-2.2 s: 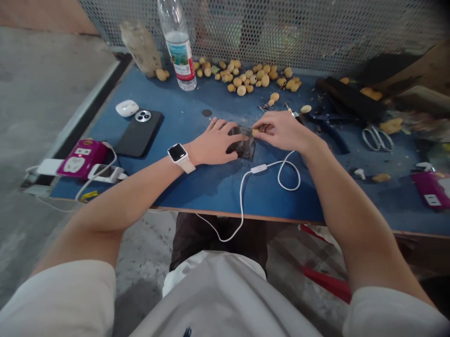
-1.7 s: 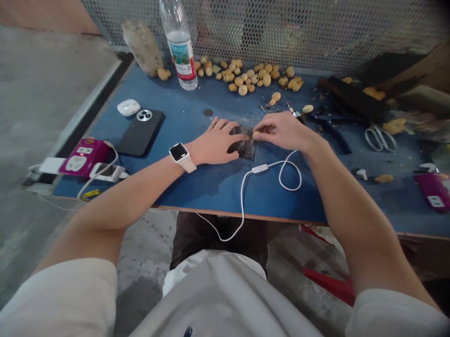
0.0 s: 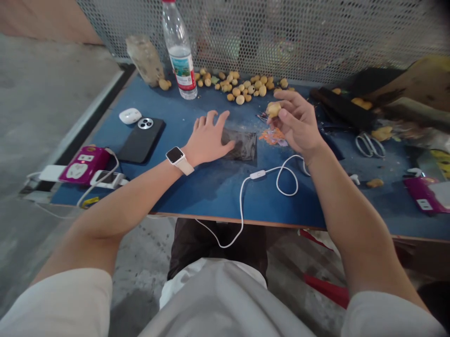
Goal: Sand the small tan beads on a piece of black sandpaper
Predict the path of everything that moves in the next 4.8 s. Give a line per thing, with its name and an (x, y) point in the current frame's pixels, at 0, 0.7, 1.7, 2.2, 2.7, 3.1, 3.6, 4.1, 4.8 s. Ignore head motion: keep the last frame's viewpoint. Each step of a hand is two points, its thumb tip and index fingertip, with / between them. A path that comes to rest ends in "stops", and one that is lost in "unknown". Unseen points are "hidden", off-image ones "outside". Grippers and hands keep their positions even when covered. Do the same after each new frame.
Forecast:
small tan bead: (273, 110) (257, 131) (259, 133) (259, 133) (259, 133) (259, 134) (259, 134) (264, 130) (249, 137)
worn grey sandpaper piece: (239, 145) (222, 108) (299, 55) (305, 92) stops
black sandpaper piece with brown backing: (342, 109) (342, 109) (342, 109) (332, 102) outside (211, 96) (222, 110) (229, 127) (236, 137)
left hand: (229, 144)/(229, 113) (216, 110)/(214, 75) (229, 121)/(221, 90) (233, 138)/(251, 122) (244, 139)/(250, 119) (239, 112)/(237, 97) (228, 110)/(237, 107) (224, 129)/(229, 118) unknown
right hand: (277, 107)/(263, 98) (250, 135)/(251, 127) (297, 81)/(303, 90) (318, 119)/(321, 115) (302, 71)/(307, 52) (235, 134)/(229, 139) (253, 134)/(252, 133) (261, 130)/(258, 124) (244, 139)/(244, 136)

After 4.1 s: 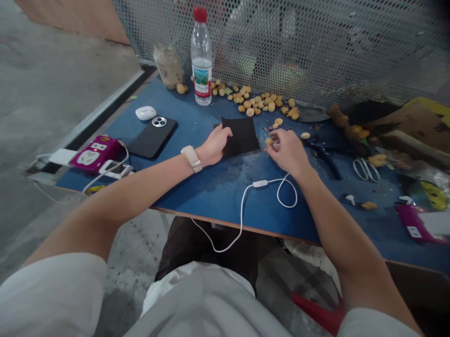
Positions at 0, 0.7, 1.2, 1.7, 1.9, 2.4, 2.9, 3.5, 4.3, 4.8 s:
small tan bead: (269, 142) (254, 147) (257, 145) (255, 153) (257, 142) (267, 141) (273, 137) (257, 149) (256, 146) (255, 155)
black sandpaper piece with brown backing: (240, 136) (243, 146) (246, 152) (244, 153) (246, 152) (245, 159) (244, 158) (241, 155) stops
right hand: (267, 142)/(264, 136) (250, 149)/(250, 146) (254, 147)/(251, 145) (251, 151)/(250, 149) (254, 148)/(252, 146) (260, 144)/(264, 135) (274, 141)/(275, 133) (251, 152)/(251, 146) stops

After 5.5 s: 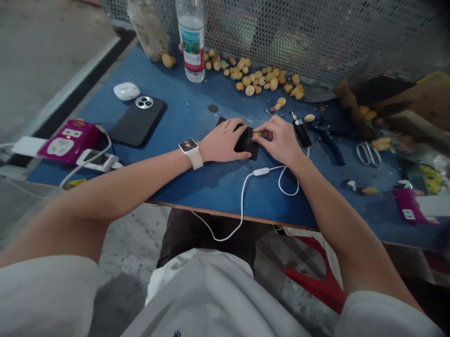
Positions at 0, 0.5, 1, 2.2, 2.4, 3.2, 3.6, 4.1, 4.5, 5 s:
right hand: (249, 138)/(249, 134) (248, 138)/(251, 135) (248, 137)/(250, 133) (249, 138)/(252, 135) (247, 147)/(251, 143) (250, 140)/(252, 137) (249, 143)/(252, 139) (252, 138)/(251, 135) stops

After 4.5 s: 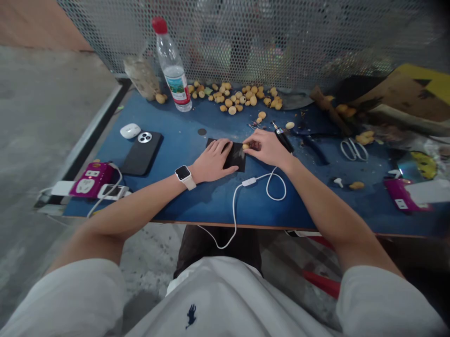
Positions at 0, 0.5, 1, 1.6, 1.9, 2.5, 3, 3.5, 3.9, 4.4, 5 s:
small tan bead: (245, 147) (245, 146) (244, 146) (243, 141) (246, 141) (242, 138) (241, 138) (244, 142) (244, 142) (243, 141) (249, 125)
black sandpaper piece with brown backing: (226, 155) (226, 155) (226, 155) (226, 155) (226, 151) (226, 146) stops
left hand: (238, 168)/(234, 146) (238, 168)/(234, 145) (238, 168)/(234, 146) (238, 167)/(234, 144) (234, 163)/(234, 143) (233, 158)/(232, 140) (233, 159)/(233, 136) (234, 160)/(234, 137) (234, 160)/(234, 137) (235, 159)/(234, 136) (232, 161)/(234, 146)
right hand: (243, 151)/(241, 148) (242, 149)/(240, 147) (242, 148)/(240, 146) (242, 145)/(237, 142) (244, 145)/(239, 142) (236, 141)/(235, 138) (237, 142)/(237, 139) (238, 142)/(238, 141) (239, 144)/(238, 141) (238, 142)/(237, 141) (249, 131)/(246, 118)

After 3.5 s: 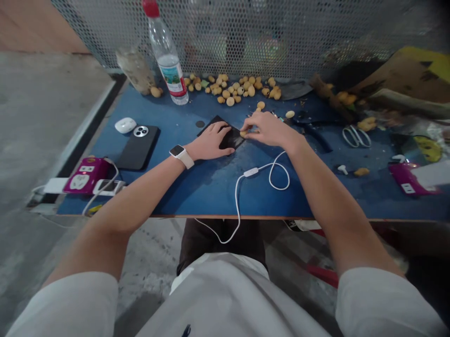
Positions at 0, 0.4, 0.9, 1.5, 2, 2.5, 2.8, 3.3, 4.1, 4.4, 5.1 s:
small tan bead: (243, 133) (244, 133) (243, 132) (249, 111) (253, 112) (241, 130) (238, 134) (235, 131) (242, 139) (236, 129) (230, 121)
right hand: (237, 133)/(237, 132) (239, 135)/(238, 133) (237, 134)/(236, 133) (249, 115)/(245, 105) (250, 111)/(247, 108) (235, 135)/(238, 127) (238, 138)/(233, 136) (231, 135)/(229, 133) (238, 142)/(237, 141) (231, 132)/(231, 131) (225, 124)/(225, 121)

